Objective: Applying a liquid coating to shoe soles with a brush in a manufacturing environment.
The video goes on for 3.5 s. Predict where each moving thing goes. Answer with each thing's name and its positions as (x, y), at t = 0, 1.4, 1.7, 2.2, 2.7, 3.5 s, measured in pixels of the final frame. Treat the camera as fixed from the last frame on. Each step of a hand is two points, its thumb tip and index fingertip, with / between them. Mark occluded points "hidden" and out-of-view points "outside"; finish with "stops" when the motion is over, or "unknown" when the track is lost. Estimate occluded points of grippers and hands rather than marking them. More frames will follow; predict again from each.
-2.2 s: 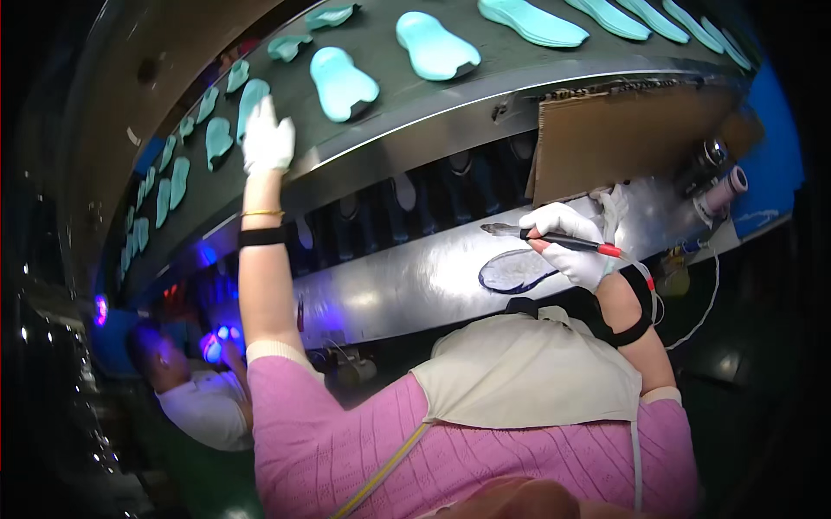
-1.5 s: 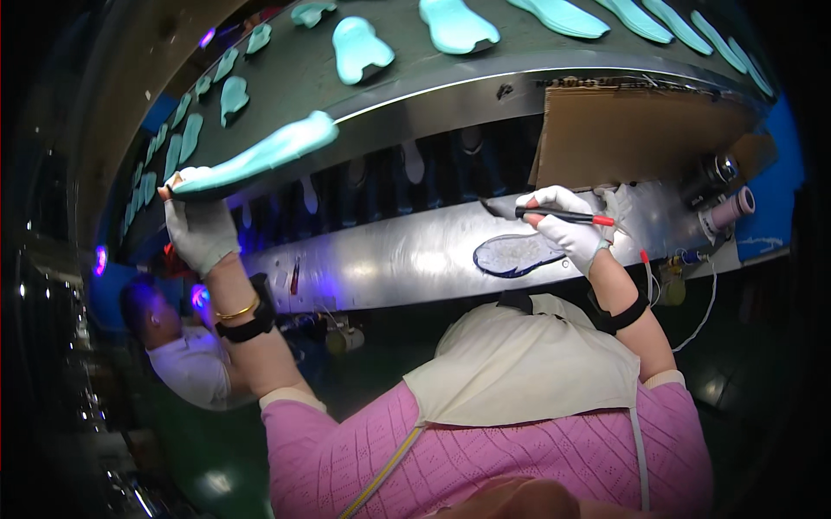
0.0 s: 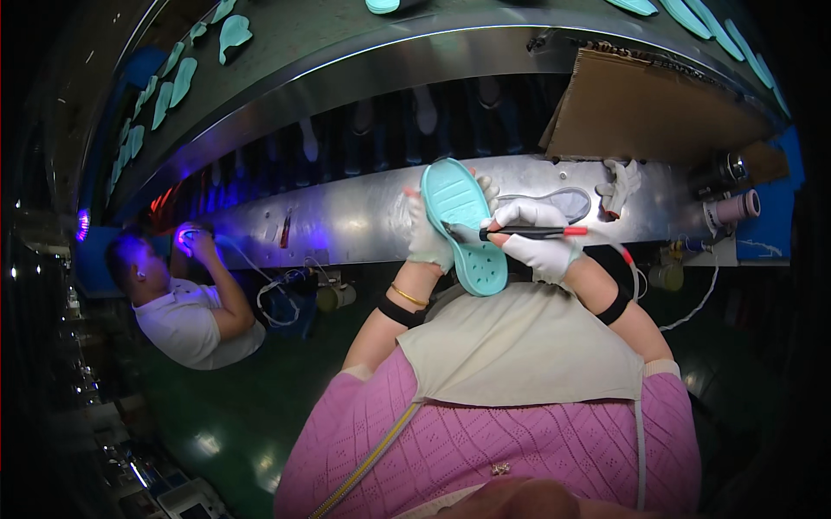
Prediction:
black and red brush with feed tube: (517, 232) (522, 228) (529, 217) (542, 208) (552, 165) (521, 226)
turquoise shoe sole: (464, 226) (475, 180) (470, 187) (449, 169) (480, 199) (454, 175)
left hand: (400, 184)/(473, 171) (443, 156)/(483, 157) (456, 146)/(484, 160) (430, 150)/(453, 139) (448, 176)/(490, 168) (414, 165)/(460, 144)
right hand: (496, 235)/(495, 227) (503, 243)/(504, 237) (508, 233)/(514, 228) (522, 225)/(526, 218) (530, 159)/(536, 149) (499, 227)/(503, 219)

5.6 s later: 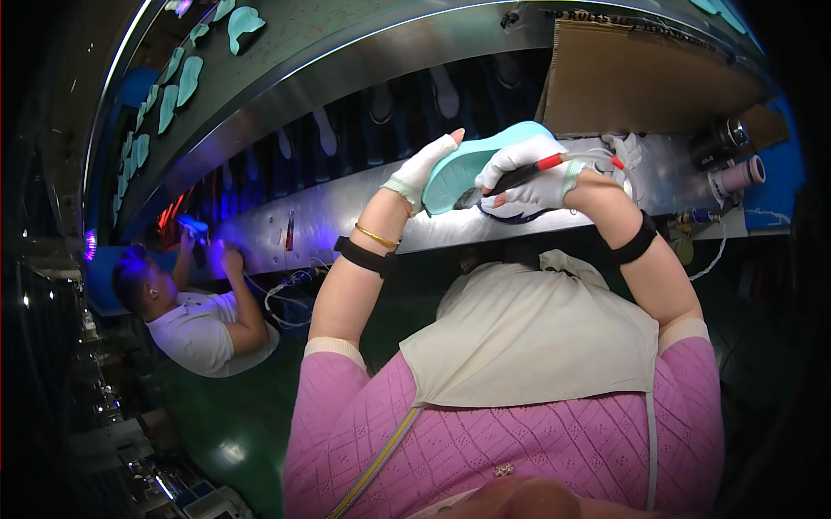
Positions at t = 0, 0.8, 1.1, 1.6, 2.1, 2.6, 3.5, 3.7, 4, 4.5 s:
black and red brush with feed tube: (513, 179) (512, 187) (519, 163) (516, 156) (531, 183) (509, 179) (534, 150) (553, 149) (568, 143) (580, 163)
turquoise shoe sole: (478, 162) (457, 144) (461, 146) (457, 157) (450, 154) (453, 149) (442, 160) (428, 152) (386, 117) (328, 3)
left hand: (451, 131)/(476, 148) (419, 152)/(466, 135) (414, 156)/(463, 137) (412, 159)/(471, 145) (407, 157)/(436, 135) (400, 156)/(438, 134) (389, 160)/(436, 141) (386, 152)/(440, 138) (332, 121)/(406, 87) (270, 44)/(250, 21)
right hand: (502, 203)/(494, 190) (485, 186)/(491, 184) (486, 162)/(491, 156) (497, 160)/(502, 147) (514, 191)/(514, 182) (483, 165)/(493, 186) (510, 161)/(513, 153) (529, 158)/(529, 153) (562, 140)/(557, 129) (566, 164)/(568, 150)

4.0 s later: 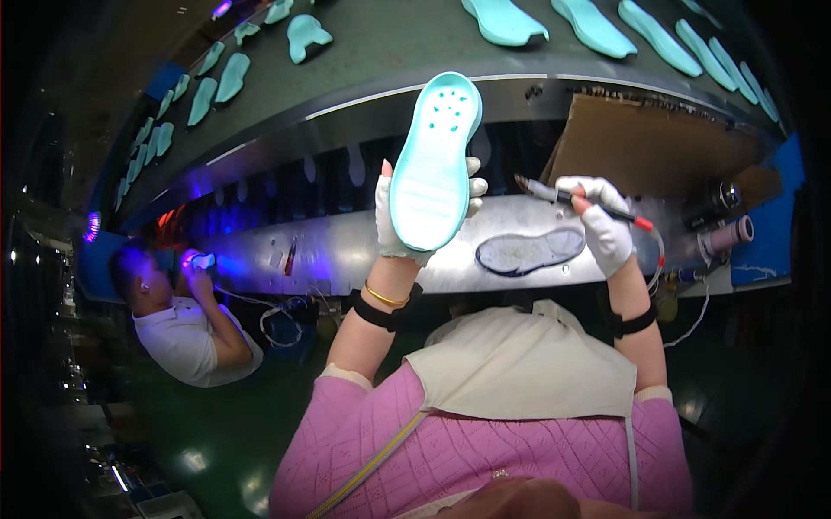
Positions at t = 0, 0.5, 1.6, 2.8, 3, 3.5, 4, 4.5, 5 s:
black and red brush with feed tube: (582, 204) (589, 222) (544, 228) (530, 254) (529, 269) (542, 264) (529, 275) (525, 282) (541, 263)
turquoise shoe sole: (435, 162) (399, 45) stops
turquoise shoe sole: (306, 36) (306, 36) (456, 290) (477, 252) (479, 259) (471, 239) (455, 222) (485, 234) (480, 240)
left hand: (386, 157)/(453, 138) (321, 67)/(306, 39) (401, 228)/(458, 213) (428, 200)/(484, 191) (430, 204)/(494, 202) (422, 236)/(489, 213) (395, 224)/(475, 192) (455, 206)/(494, 211) (469, 198)/(495, 217)
right hand: (577, 201)/(574, 191) (578, 222)/(581, 210) (523, 234)/(525, 221) (502, 257)/(503, 249) (507, 272)/(508, 264) (516, 267)/(522, 258) (509, 288)/(511, 269) (504, 292)/(507, 287) (516, 278)/(522, 272)

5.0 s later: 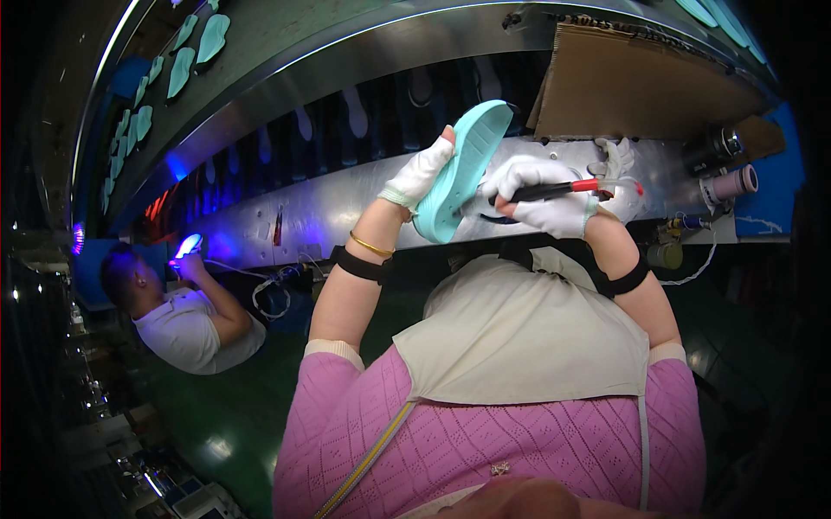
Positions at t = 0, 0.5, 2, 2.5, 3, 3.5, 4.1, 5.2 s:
black and red brush with feed tube: (532, 193) (548, 160) (526, 175) (502, 217) (500, 215) (492, 210) (509, 195) (514, 149)
turquoise shoe sole: (462, 171) (409, 163) (445, 137) (433, 128) (441, 129) (465, 146) (457, 164) (443, 157)
left hand: (446, 129)/(478, 149) (350, 132)/(414, 118) (392, 152)/(453, 119) (382, 145)/(445, 117) (388, 128)/(455, 121) (420, 124)/(454, 131) (428, 138)/(442, 138) (392, 161)/(461, 150)
right hand: (506, 212)/(511, 204) (527, 168)/(529, 151) (498, 177)/(501, 169) (476, 222)/(479, 209) (474, 218)/(477, 209) (470, 225)/(468, 212) (498, 215)/(494, 202) (484, 150)/(489, 146)

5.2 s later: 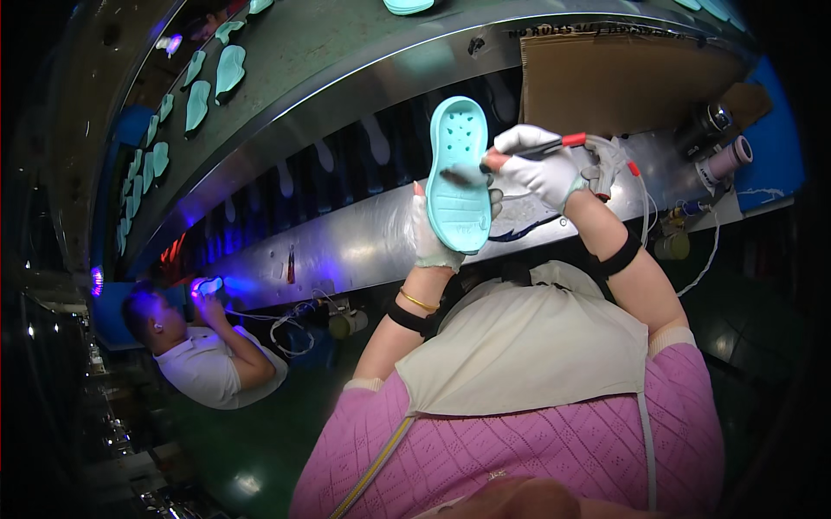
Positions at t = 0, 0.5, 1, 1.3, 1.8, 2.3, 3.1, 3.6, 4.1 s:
black and red brush with feed tube: (517, 154) (508, 186) (520, 170) (508, 192) (487, 179) (485, 207) (531, 235) (519, 199) (491, 174)
turquoise shoe sole: (458, 175) (445, 179) (443, 173) (437, 172) (439, 180) (390, 153) (299, 26) stops
turquoise shoe sole: (230, 70) (230, 70) (230, 70) (230, 70) (230, 70) (230, 70) (228, 66) (228, 177) (416, 237)
left hand: (410, 182)/(472, 165) (399, 184)/(456, 168) (400, 181)/(449, 171) (389, 181)/(445, 167) (390, 189)/(445, 169) (344, 161)/(407, 143) (230, 104)/(224, 93) (127, 196)/(146, 208) (357, 190)/(428, 168)
right hand: (490, 159)/(494, 155) (488, 197)/(489, 182) (495, 175)/(499, 172) (482, 188)/(491, 203) (455, 191)/(467, 192) (462, 221)/(464, 206) (504, 218)/(501, 209) (496, 196)/(500, 185) (474, 180)/(472, 160)

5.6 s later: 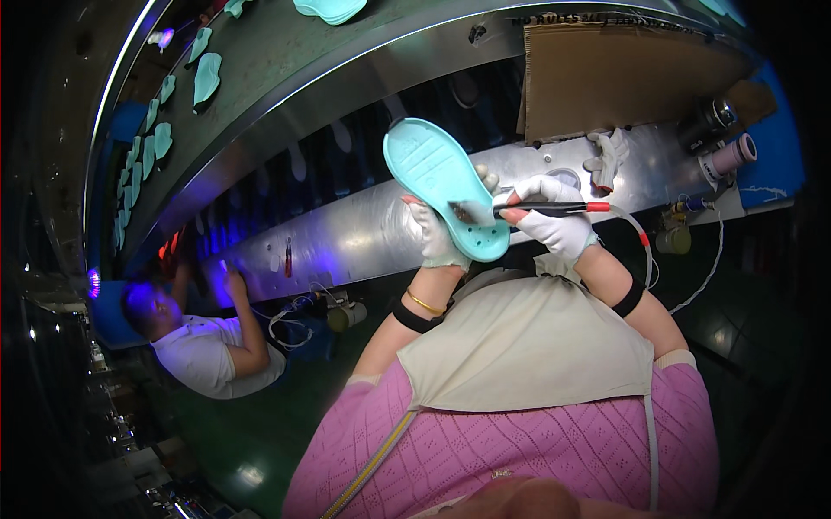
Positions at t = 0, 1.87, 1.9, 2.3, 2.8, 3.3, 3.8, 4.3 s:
black and red brush with feed tube: (532, 209) (542, 170) (542, 169) (539, 150) (510, 205) (516, 199) (516, 207) (505, 229)
turquoise shoe sole: (445, 188) (399, 160) (395, 170) (474, 195) (457, 181) (440, 175) (438, 144) (442, 142)
left hand: (395, 196)/(463, 163) (341, 151)/(393, 117) (317, 153)/(375, 110) (439, 175)/(480, 161) (415, 170)/(463, 145) (387, 167)/(443, 140) (386, 168)/(447, 129) (387, 150)/(450, 130)
right hand: (505, 218)/(509, 204) (520, 190)/(522, 176) (523, 180)/(523, 163) (513, 149)/(517, 136) (487, 202)/(487, 193) (488, 205)/(491, 199) (489, 212)/(494, 201) (479, 237)/(484, 227)

